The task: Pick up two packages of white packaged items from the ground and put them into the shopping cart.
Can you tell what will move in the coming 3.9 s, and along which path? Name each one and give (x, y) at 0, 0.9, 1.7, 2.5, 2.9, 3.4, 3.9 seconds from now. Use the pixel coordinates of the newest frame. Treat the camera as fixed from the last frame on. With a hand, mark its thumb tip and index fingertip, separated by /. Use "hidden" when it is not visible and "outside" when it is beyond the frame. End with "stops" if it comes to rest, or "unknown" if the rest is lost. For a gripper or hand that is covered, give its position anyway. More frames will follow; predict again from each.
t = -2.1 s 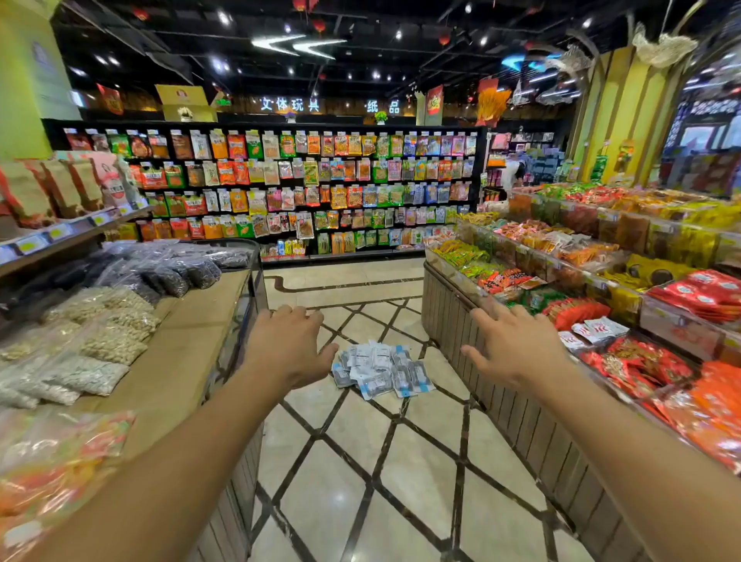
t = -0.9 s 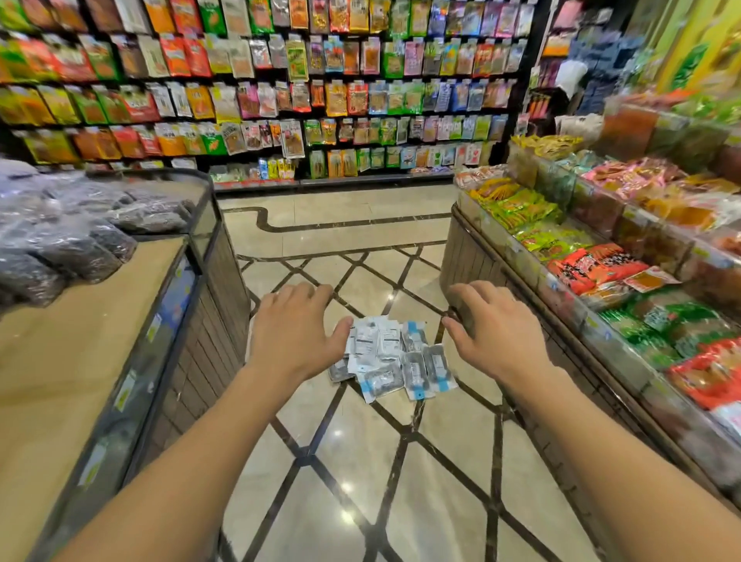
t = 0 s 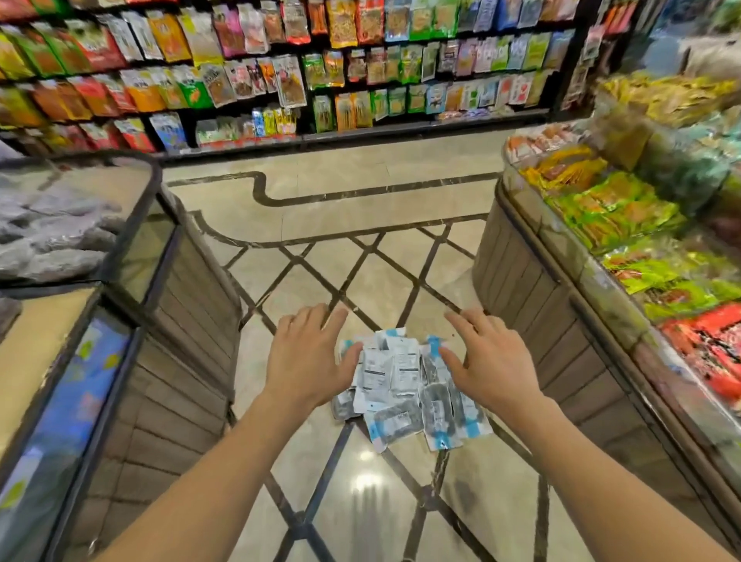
white package with printed label: (375, 373) (375, 373) (376, 375) (364, 360) (362, 287) (299, 189) (75, 314)
white package with printed label: (404, 364) (404, 364) (403, 364) (399, 344) (414, 269) (374, 160) (173, 215)
left hand: (355, 347)/(338, 319) (362, 355)/(356, 344) (376, 380)/(368, 367) (367, 348)/(358, 341) (362, 270)/(350, 265) (296, 158)/(274, 156) (43, 272)/outside
right hand: (438, 350)/(447, 316) (405, 349)/(410, 333) (402, 372)/(420, 359) (392, 336)/(406, 337) (407, 257)/(419, 258) (361, 147)/(372, 148) (146, 203)/(159, 191)

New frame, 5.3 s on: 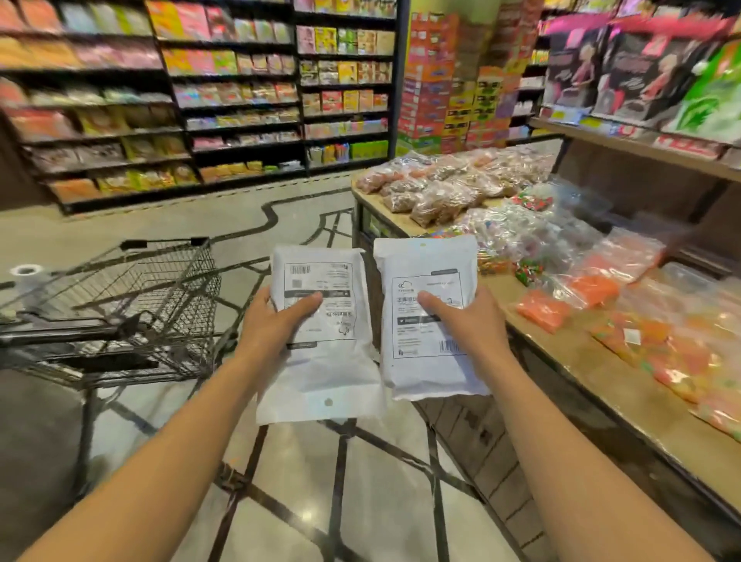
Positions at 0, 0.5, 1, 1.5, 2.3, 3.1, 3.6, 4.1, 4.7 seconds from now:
white package with printed label: (321, 333) (269, 269) (198, 252) (123, 271) (163, 344) (177, 372) (170, 371) (170, 371) hidden
white package with printed label: (431, 316) (346, 232) (250, 204) (161, 211) (155, 295) (176, 330) (160, 310) (160, 310) hidden
left hand: (322, 302)/(304, 288) (268, 231)/(252, 228) (187, 211)/(173, 221) (103, 233)/(93, 245) (136, 320)/(124, 339) (160, 353)/(150, 375) (134, 315)/(111, 326) (16, 278)/outside (111, 379)/(110, 438)
right hand: (418, 295)/(438, 283) (336, 219)/(349, 217) (243, 199)/(255, 196) (155, 212)/(162, 209) (145, 297)/(155, 294) (169, 330)/(183, 319) (133, 298)/(124, 296) (25, 261)/outside outside

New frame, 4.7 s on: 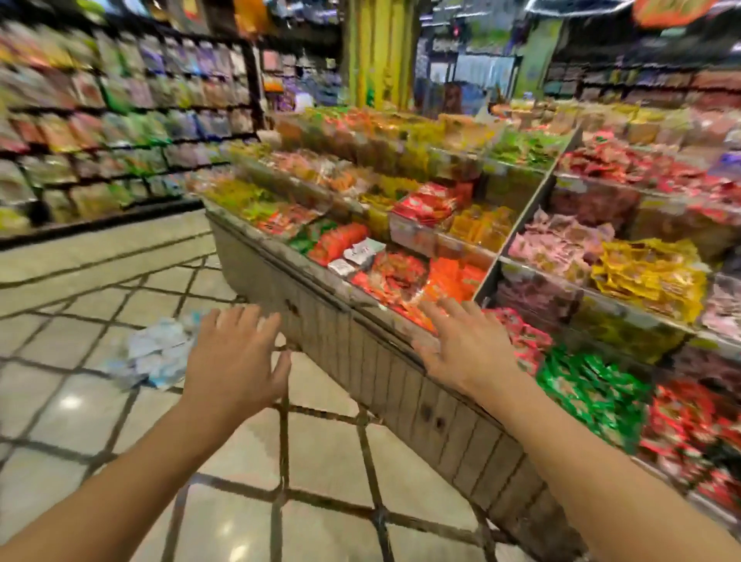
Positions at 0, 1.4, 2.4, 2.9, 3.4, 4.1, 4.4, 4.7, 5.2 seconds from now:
white package with printed label: hidden (147, 346) (147, 346) (147, 346) (147, 346) (146, 347) (140, 353) (133, 341) (100, 262)
white package with printed label: hidden (174, 340) (174, 340) (174, 340) (174, 340) (171, 341) (170, 332) (166, 317) (135, 236)
left hand: (285, 356)/(264, 337) (52, 227)/(38, 230) (91, 214)/(83, 218) (118, 271)/(111, 273) (140, 337)/(134, 340) (146, 343)/(130, 344) (140, 350)/(138, 347) (133, 329)/(129, 333) (95, 253)/(90, 251)
right hand: (413, 344)/(422, 315) (114, 215)/(120, 203) (125, 207)/(128, 201) (143, 264)/(145, 260) (172, 333)/(178, 326) (169, 343)/(182, 341) (167, 331)/(177, 331) (159, 317)/(173, 315) (128, 232)/(140, 234)

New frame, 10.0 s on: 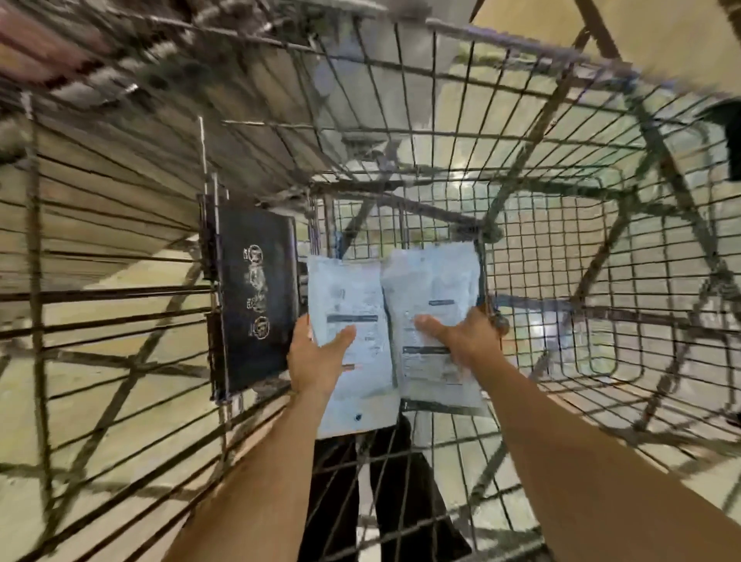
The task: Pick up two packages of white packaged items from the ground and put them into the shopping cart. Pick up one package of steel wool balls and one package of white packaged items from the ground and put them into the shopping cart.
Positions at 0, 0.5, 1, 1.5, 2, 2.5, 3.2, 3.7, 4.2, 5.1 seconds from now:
white package with printed label: (352, 344) (355, 338) (364, 338) (357, 342) (341, 458) hidden hidden hidden hidden hidden
left hand: (352, 329)/(318, 319) (354, 327)/(322, 349) (366, 365)/(327, 341) (343, 380)/(311, 355) (149, 410)/(84, 312) unknown
right hand: (419, 321)/(442, 316) (426, 316)/(490, 313) (425, 328)/(455, 319) (435, 346)/(457, 322) (383, 323)/(373, 224) unknown

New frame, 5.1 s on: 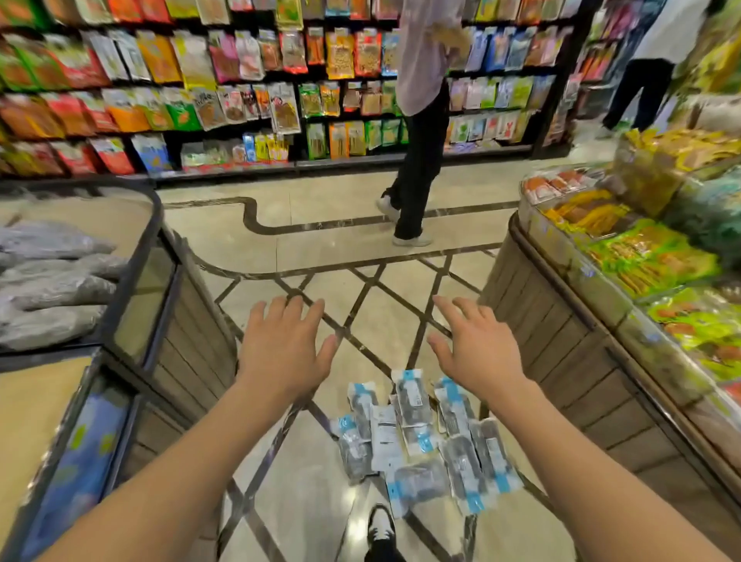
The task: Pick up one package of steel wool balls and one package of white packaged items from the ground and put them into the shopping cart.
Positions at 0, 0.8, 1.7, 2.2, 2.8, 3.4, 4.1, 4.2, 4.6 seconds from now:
blue and white pack of steel wool balls: (364, 408) (364, 408) (362, 408) (349, 409) (362, 325) (428, 245) outside outside hidden
white package with printed label: (386, 438) (386, 438) (384, 440) (376, 429) (422, 357) (500, 289) outside outside hidden
left hand: (333, 339)/(310, 316) (333, 357)/(326, 349) (367, 413)/(348, 404) (350, 403)/(351, 408) (369, 314)/(362, 317) (436, 232)/(432, 232) outside outside unknown
right hand: (427, 333)/(437, 293) (385, 347)/(390, 332) (383, 433)/(389, 433) (374, 410)/(379, 414) (421, 333)/(427, 340) (508, 256)/(516, 265) outside unknown

